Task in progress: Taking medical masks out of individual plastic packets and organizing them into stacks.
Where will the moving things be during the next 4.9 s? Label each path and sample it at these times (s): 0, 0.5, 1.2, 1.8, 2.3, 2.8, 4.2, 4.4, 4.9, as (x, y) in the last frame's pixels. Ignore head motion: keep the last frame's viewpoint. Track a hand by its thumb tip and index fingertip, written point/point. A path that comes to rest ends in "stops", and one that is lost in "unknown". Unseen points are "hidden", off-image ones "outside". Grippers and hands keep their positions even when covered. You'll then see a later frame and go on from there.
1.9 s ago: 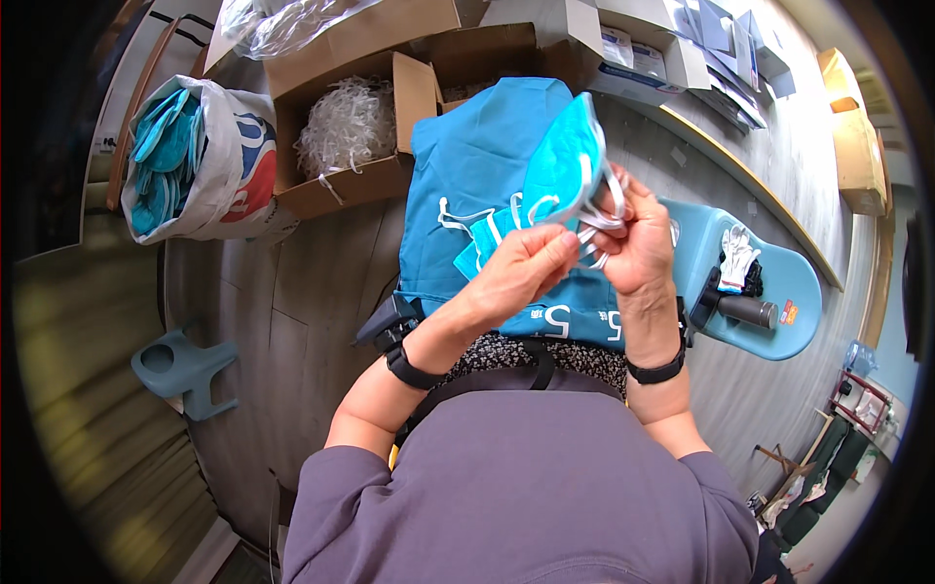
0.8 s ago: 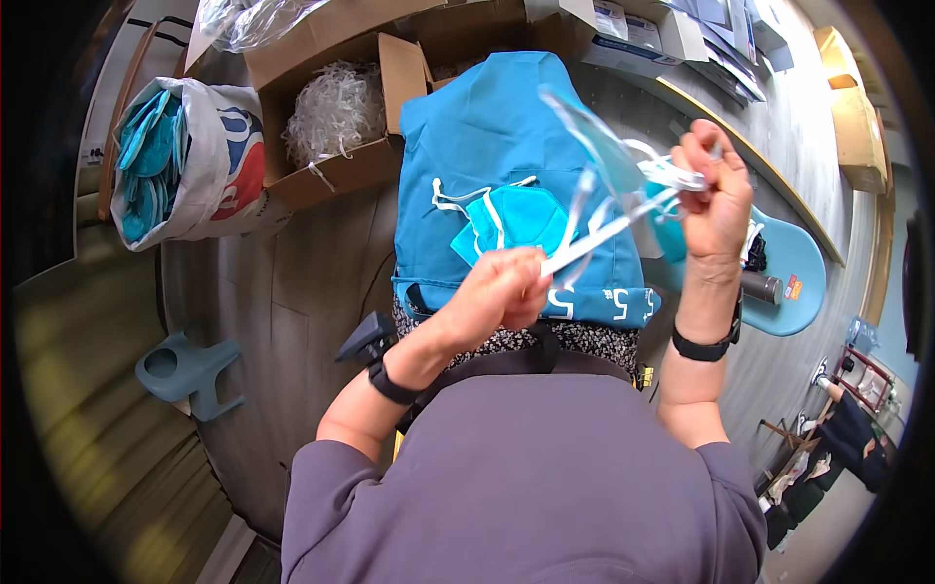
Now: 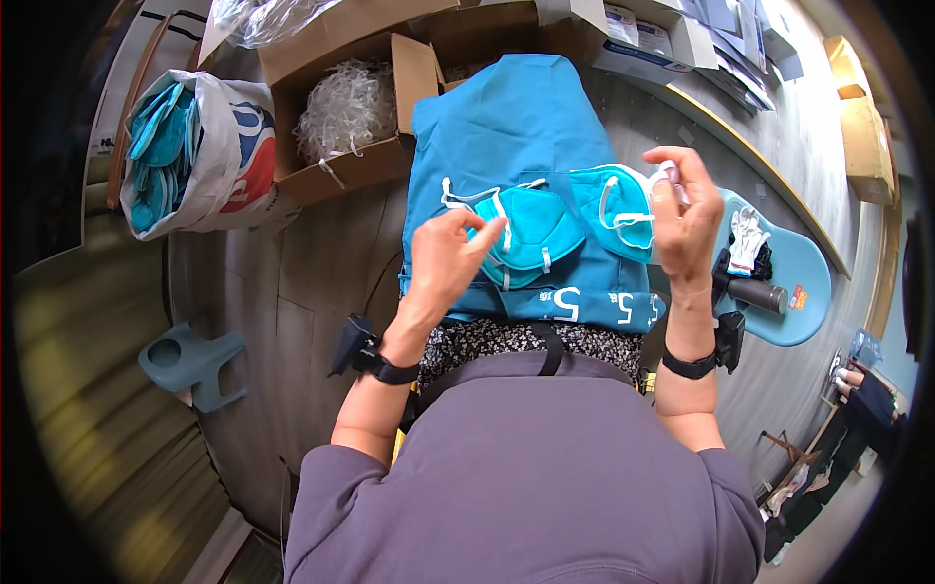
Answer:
teal folded face mask: (533, 226) (526, 224) (483, 232) (562, 191) (625, 183) (674, 164) (605, 177) (642, 165) (564, 148)
teal folded face mask: (611, 209) (597, 232) (642, 217) (572, 252) (608, 245) (620, 229) (599, 244) (625, 210) (598, 241)
teal folded face mask: (631, 238) (608, 257) (567, 254) (639, 248) (657, 256) (666, 246) hidden hidden hidden
left hand: (499, 224)/(480, 230) (504, 224)/(500, 226) (416, 239)/(430, 248) (515, 194)/(504, 179) (586, 215)/(576, 223) (566, 256)/(567, 270) (593, 237)/(576, 277) (563, 280)/(543, 315) (529, 182)/(541, 192)
right hand: (660, 182)/(649, 163) (563, 212)/(578, 186) (526, 221)/(536, 207) (618, 197)/(632, 197) (670, 158)/(667, 159) (685, 152)/(682, 155) (662, 151)/(663, 145) (704, 143)/(708, 130) (617, 165)/(600, 177)

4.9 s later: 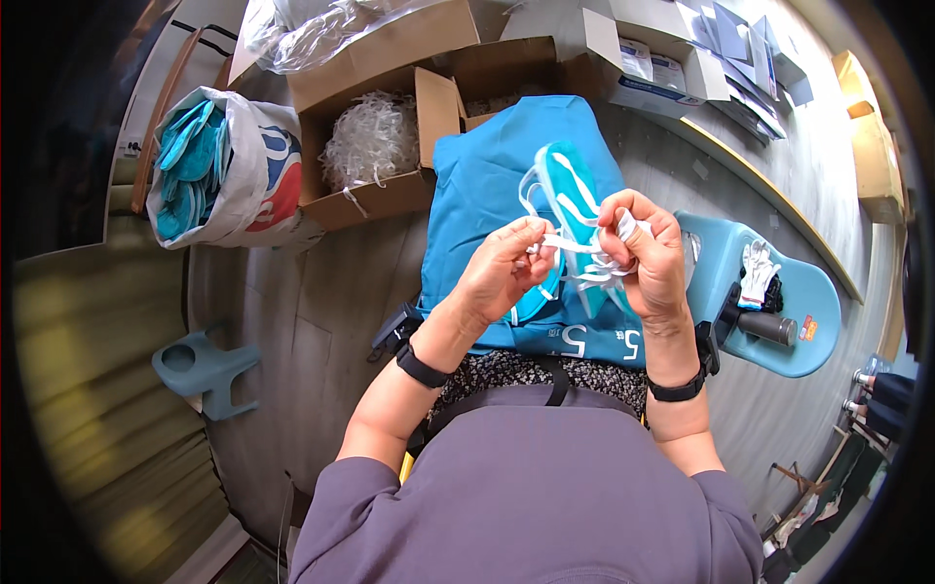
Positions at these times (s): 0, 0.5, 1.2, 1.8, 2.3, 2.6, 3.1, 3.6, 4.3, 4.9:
teal folded face mask: (529, 296) (529, 296) (529, 296) (587, 199) (617, 182) (647, 178) (548, 216) (547, 195) (556, 242) (566, 189)
teal folded face mask: (567, 197) (578, 201) (596, 201) (600, 282) (609, 285) (617, 252) (627, 202) (578, 287) (658, 206) (614, 214)
teal folded face mask: (602, 280) (600, 269) (611, 268) (607, 299) (622, 300) (618, 278) (632, 268) (623, 279) (609, 297) (557, 314)
left hand: (541, 222)/(552, 231) (548, 198)/(561, 210) (527, 222)/(517, 200) (537, 152)/(523, 125) (590, 246)/(587, 233) (568, 255)/(572, 273) (507, 196)/(519, 245) (554, 242)/(547, 285) (537, 281)/(547, 300) (493, 119)/(506, 128)
right hand: (621, 208)/(605, 220) (652, 189)/(638, 188) (710, 222)/(682, 206) (612, 206)/(603, 200) (654, 185)/(633, 188) (675, 175)/(656, 188) (664, 196)/(665, 192) (581, 213)/(564, 210) (637, 213)/(625, 220) (625, 229)/(605, 247)

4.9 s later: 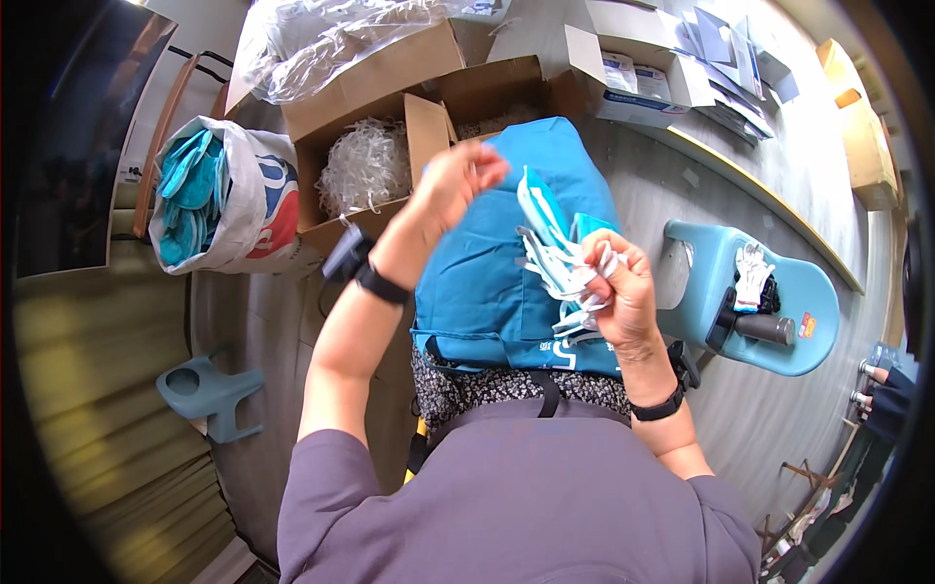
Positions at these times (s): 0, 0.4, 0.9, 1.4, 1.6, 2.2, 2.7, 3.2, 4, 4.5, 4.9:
teal folded face mask: (544, 209) (506, 247) (440, 190) (500, 221) (518, 242) (546, 283) (543, 286) (527, 322) (616, 347) (610, 251) (487, 245)
teal folded face mask: (592, 229) (571, 276) (537, 208) stops
teal folded face mask: (544, 329) (510, 341) (471, 355) stops
left hand: (478, 143)/(491, 151) (499, 212)/(482, 200) (394, 200)/(380, 191) (497, 286)/(478, 267) (523, 307)/(524, 281) (568, 356)/(565, 333) (577, 364)/(572, 349) (530, 410)/(549, 374) (569, 443)/(568, 441) (534, 391)/(522, 324) (514, 319)/(517, 316)
right hand: (604, 243)/(586, 262) (512, 330)/(506, 335) (504, 378)/(465, 364) (499, 339)/(513, 315) (527, 333)/(542, 335) (585, 331)/(593, 333) (586, 331)/(606, 337) (687, 356)/(659, 282) (612, 340)/(604, 291) (612, 283)/(608, 293) (567, 303)/(562, 296)

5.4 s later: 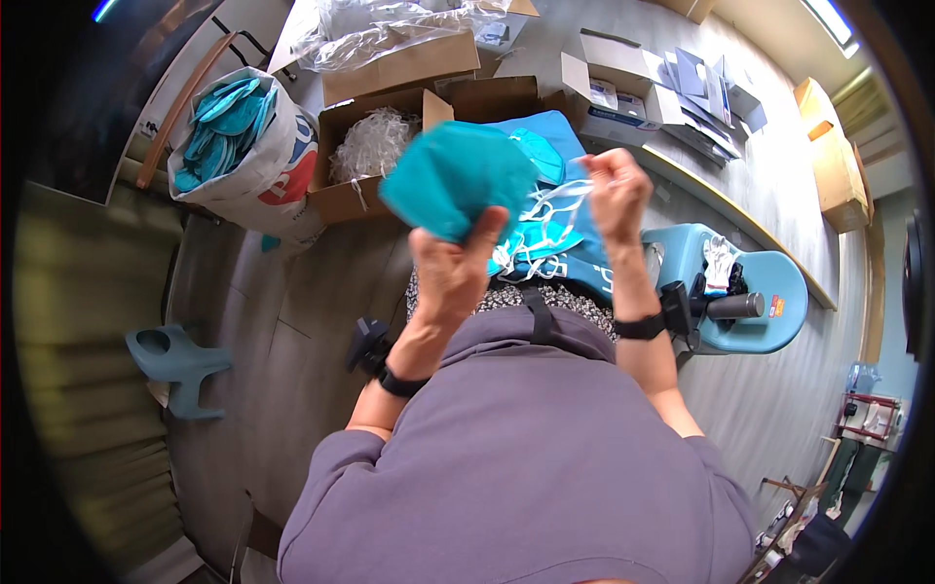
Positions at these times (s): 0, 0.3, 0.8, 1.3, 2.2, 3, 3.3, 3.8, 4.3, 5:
teal folded face mask: (459, 180) (404, 169) (407, 265) (415, 284) (452, 289) (462, 316) (451, 288) (472, 305) (439, 303) (441, 294)
teal folded face mask: (529, 245) (529, 245) (529, 245) (475, 260) (481, 169) (602, 205) (572, 167) (565, 197) (647, 210) (528, 213)
left hand: (502, 208)/(498, 214) (417, 185)/(394, 161) (386, 189)/(413, 199) (432, 196)/(431, 198) (454, 192)/(449, 185) (491, 228)/(488, 222) (475, 198)/(473, 199) (494, 229)/(490, 215) (487, 219)/(494, 231) (476, 225)/(484, 227)
right hand: (592, 153)/(591, 164) (553, 179)/(558, 188) (493, 236)/(492, 217) (487, 235)/(495, 227) (479, 210)/(512, 162) (597, 163)/(594, 158) (514, 199)/(517, 193) (555, 186)/(553, 187) (545, 166)/(543, 172) (498, 236)/(505, 211)

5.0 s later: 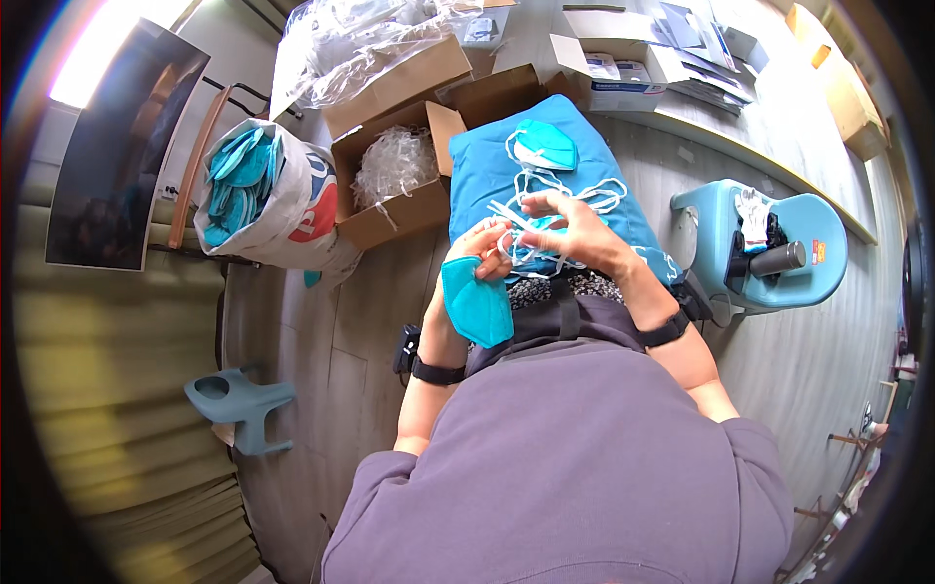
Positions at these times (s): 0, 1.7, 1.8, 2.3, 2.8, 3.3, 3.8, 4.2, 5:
teal folded face mask: (476, 301) (504, 292) (453, 291) (463, 290) (472, 289) (497, 287) (509, 287) (510, 289) (520, 303)
teal folded face mask: (545, 146) (545, 146) (545, 146) (542, 143) (499, 158) (473, 177) (476, 178) (482, 181) (502, 213)
teal folded face mask: (508, 222) (479, 190) (407, 184) (431, 276) (477, 269) (508, 265) (526, 265) (529, 269) (544, 281)
left hand: (498, 227)/(507, 227) (485, 211)/(476, 211) (421, 204)/(408, 204) (408, 216)/(427, 238) (462, 199)/(477, 203) (480, 206)/(482, 199) (492, 211)/(491, 204) (500, 214)/(499, 209) (529, 223)/(515, 240)
right hand: (522, 234)/(527, 206) (536, 191)/(542, 191) (588, 153)/(594, 160) (553, 156)/(568, 148) (553, 163)/(542, 148) (520, 198)/(524, 185) (507, 216)/(511, 205) (506, 225)/(510, 201) (528, 190)/(528, 197)

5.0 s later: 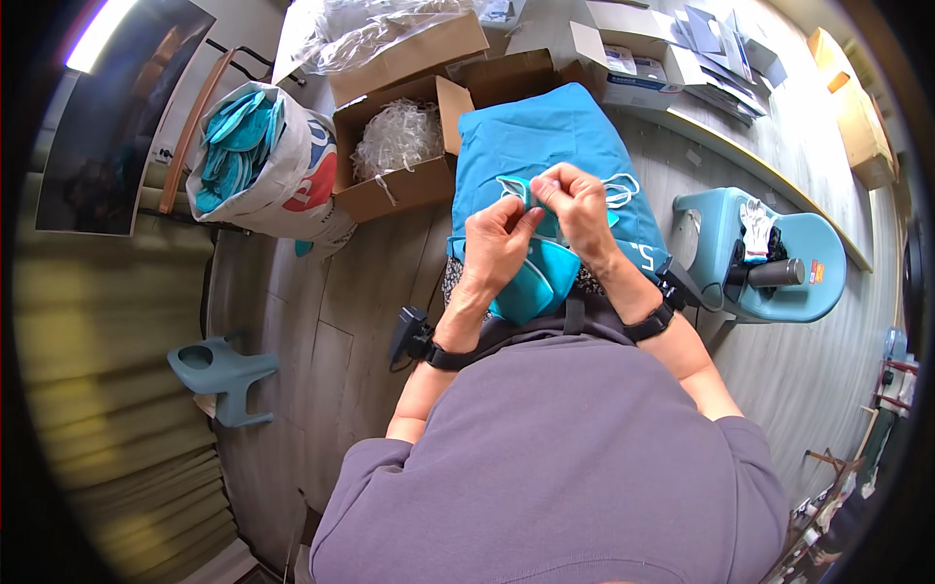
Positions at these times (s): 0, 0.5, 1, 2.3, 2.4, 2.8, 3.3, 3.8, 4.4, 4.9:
teal folded face mask: (523, 292) (524, 276) (519, 278) (501, 310) (495, 310) (462, 304) (501, 295) (476, 297) (469, 286) (449, 275)
teal folded face mask: (514, 197) (502, 162) (492, 166) (495, 199) (490, 199) (536, 173) (521, 178) (481, 188) (444, 181) (464, 219)
teal folded face mask: (549, 272) (542, 254) (537, 260) (518, 300) (509, 299) (474, 292) (527, 282) (495, 282) (483, 277) (459, 267)
left hand: (539, 210)/(523, 226) (502, 187)/(493, 193) (512, 195)/(502, 181) (509, 213)/(510, 202) (504, 215)/(508, 201) (494, 207)/(511, 225) (514, 211)/(507, 219) (478, 210)/(476, 224) (443, 197)/(440, 186) (417, 195)/(437, 205)
right hand: (542, 176)/(540, 183) (543, 179)/(558, 178) (518, 203)/(527, 203) (593, 147)/(596, 145) (607, 143)/(612, 142) (547, 165)/(552, 168) (518, 193)/(530, 179) (569, 158)/(568, 149) (576, 152)/(577, 156) (603, 210)/(624, 233)

